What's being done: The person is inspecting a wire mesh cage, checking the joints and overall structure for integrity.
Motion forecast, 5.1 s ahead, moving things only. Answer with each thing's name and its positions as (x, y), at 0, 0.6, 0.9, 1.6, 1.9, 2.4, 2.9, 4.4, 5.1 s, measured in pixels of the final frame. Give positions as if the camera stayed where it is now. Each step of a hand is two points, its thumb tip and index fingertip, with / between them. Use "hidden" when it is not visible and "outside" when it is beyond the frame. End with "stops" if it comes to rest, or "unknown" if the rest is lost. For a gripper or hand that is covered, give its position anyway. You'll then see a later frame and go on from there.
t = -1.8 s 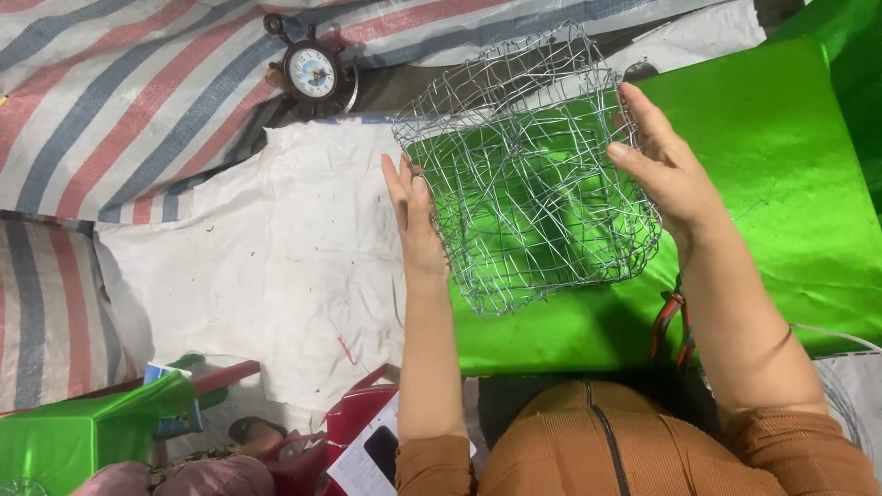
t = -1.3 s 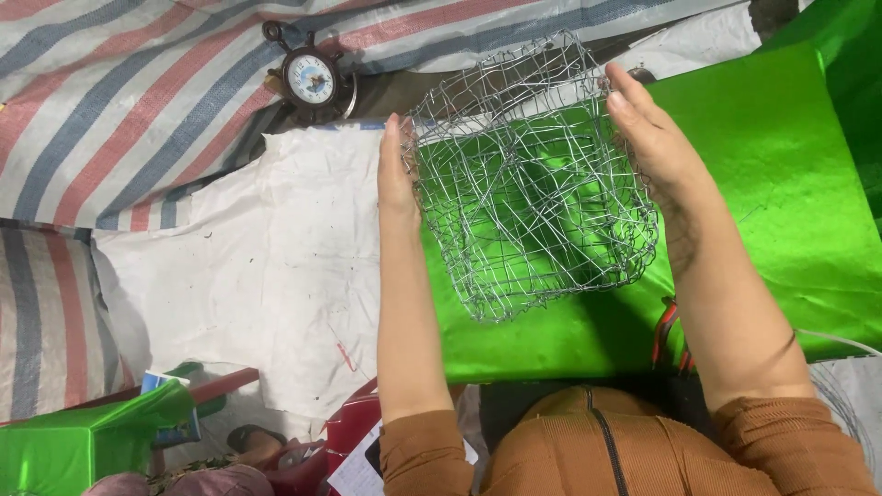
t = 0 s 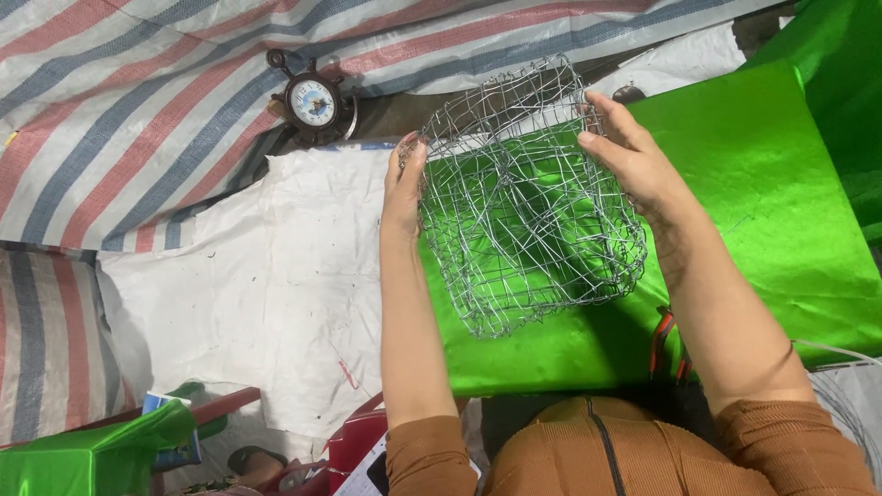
wire mesh cage: (528, 200) (523, 195) (519, 193) (540, 184) (528, 180) (520, 184) stops
left hand: (425, 145)/(413, 134) (386, 184)/(373, 164) (419, 244)/(414, 214) (435, 270)/(410, 250) (424, 303)/(395, 284) (441, 297)/(417, 274) (451, 297)/(440, 267) (450, 300)/(452, 289) (475, 323)/(452, 293)
right hand: (580, 140)/(589, 92) (626, 135)/(620, 106) (644, 166)/(624, 160) (641, 137)/(601, 125) (625, 149)/(595, 137) (610, 160)/(594, 157) (626, 189)/(609, 183) (638, 257)/(629, 235) (612, 284)/(628, 229)

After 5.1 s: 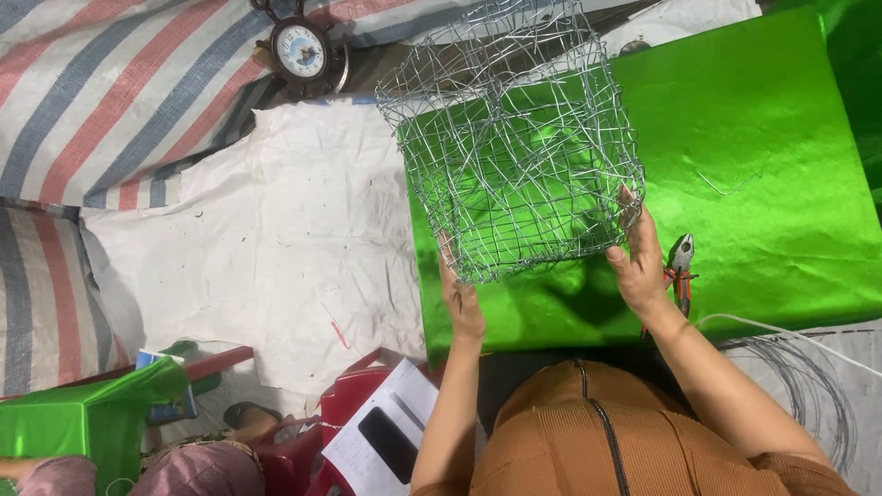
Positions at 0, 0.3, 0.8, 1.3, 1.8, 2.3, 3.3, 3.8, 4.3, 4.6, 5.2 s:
wire mesh cage: (513, 139) (508, 131) (521, 123) (580, 108) (611, 105) (571, 119) (542, 139) (543, 137) (539, 139) (537, 139) (535, 131)
left hand: (467, 287)/(444, 257) (474, 277)/(437, 239) (455, 286)/(428, 248) (492, 363)/(452, 264) (344, 208)/(325, 177) (428, 201)/(439, 204) (493, 267)/(437, 238) (512, 252)/(511, 230) (514, 249)/(517, 229) (513, 247)/(514, 236) (515, 236)/(512, 224)
right hand: (610, 249)/(631, 191) (596, 245)/(628, 179) (599, 251)/(651, 174) (710, 180)/(686, 145) (745, 148)/(661, 149) (672, 153)/(606, 172) (642, 154)/(590, 182) (646, 153)/(593, 181) (641, 154)/(590, 181) (640, 153)/(589, 182) (686, 154)/(662, 162)

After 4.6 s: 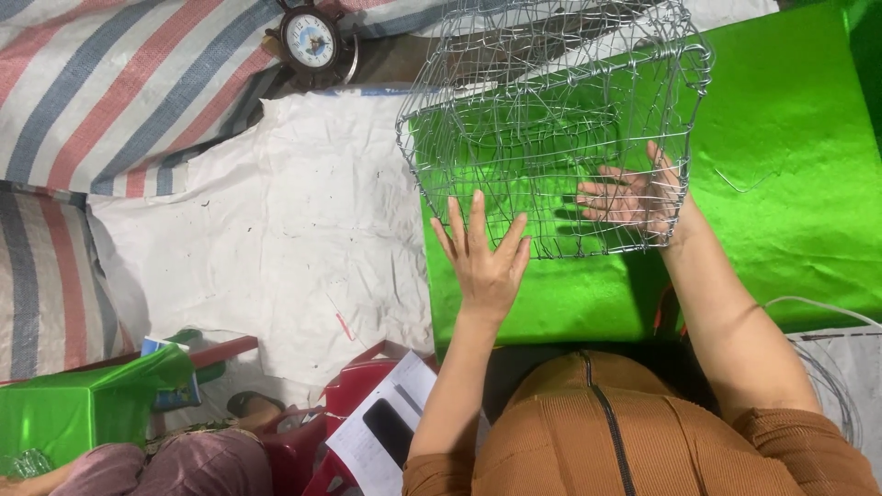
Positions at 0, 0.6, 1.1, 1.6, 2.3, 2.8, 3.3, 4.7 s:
wire mesh cage: (551, 124) (549, 117) (551, 111) (548, 102) stops
left hand: (525, 234)/(527, 221) (528, 222)/(525, 209) (530, 211)/(526, 194) stops
right hand: (655, 141)/(602, 170) (703, 142)/(677, 151) (634, 181)/(653, 172) (603, 152)/(620, 155) (624, 151)/(633, 161) (623, 163)/(632, 162) (639, 166)/(641, 156) (630, 164)/(638, 154)

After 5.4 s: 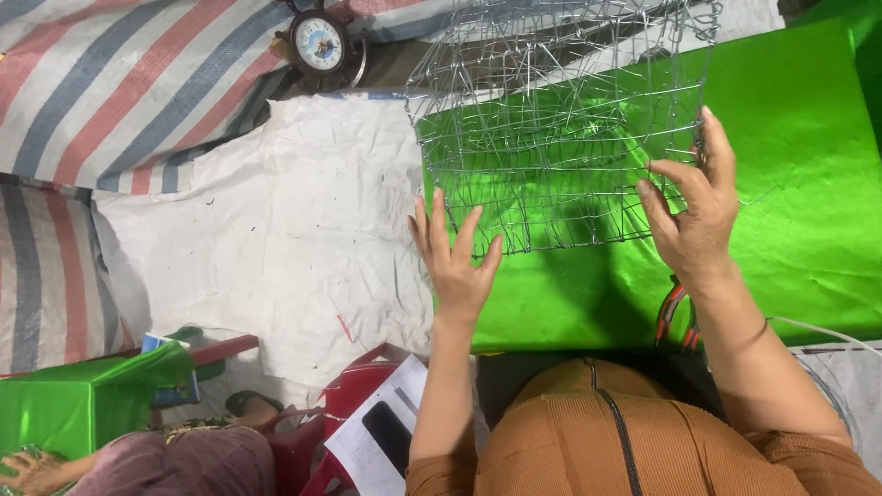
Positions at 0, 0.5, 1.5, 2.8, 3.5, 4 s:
left hand: (498, 230)/(481, 211) (518, 220)/(509, 216) (513, 215)/(491, 192) (513, 209)/(505, 197) (513, 209)/(506, 195) (486, 225)/(429, 192)

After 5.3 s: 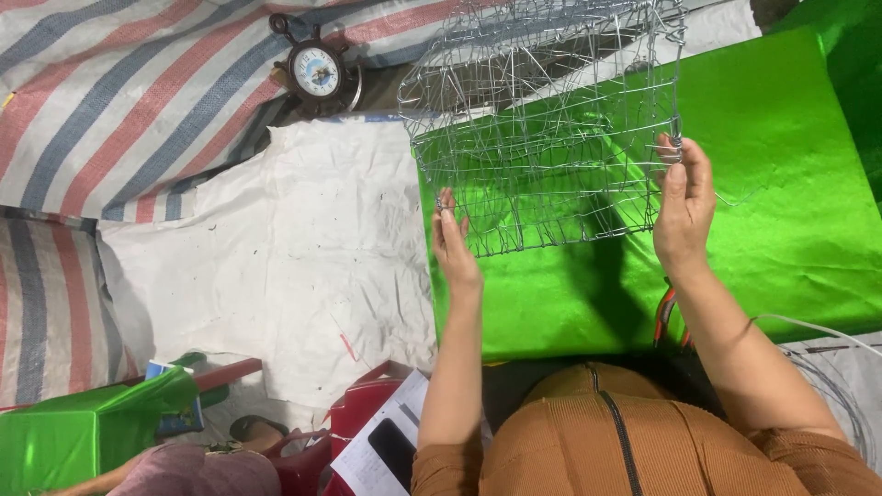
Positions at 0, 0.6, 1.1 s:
wire mesh cage: (546, 121) (564, 144) (548, 158)
left hand: (444, 215)/(445, 192) (475, 252)/(456, 223) (479, 257)/(445, 230)
right hand: (676, 170)/(671, 141) (694, 184)/(697, 160) (671, 192)/(683, 164)

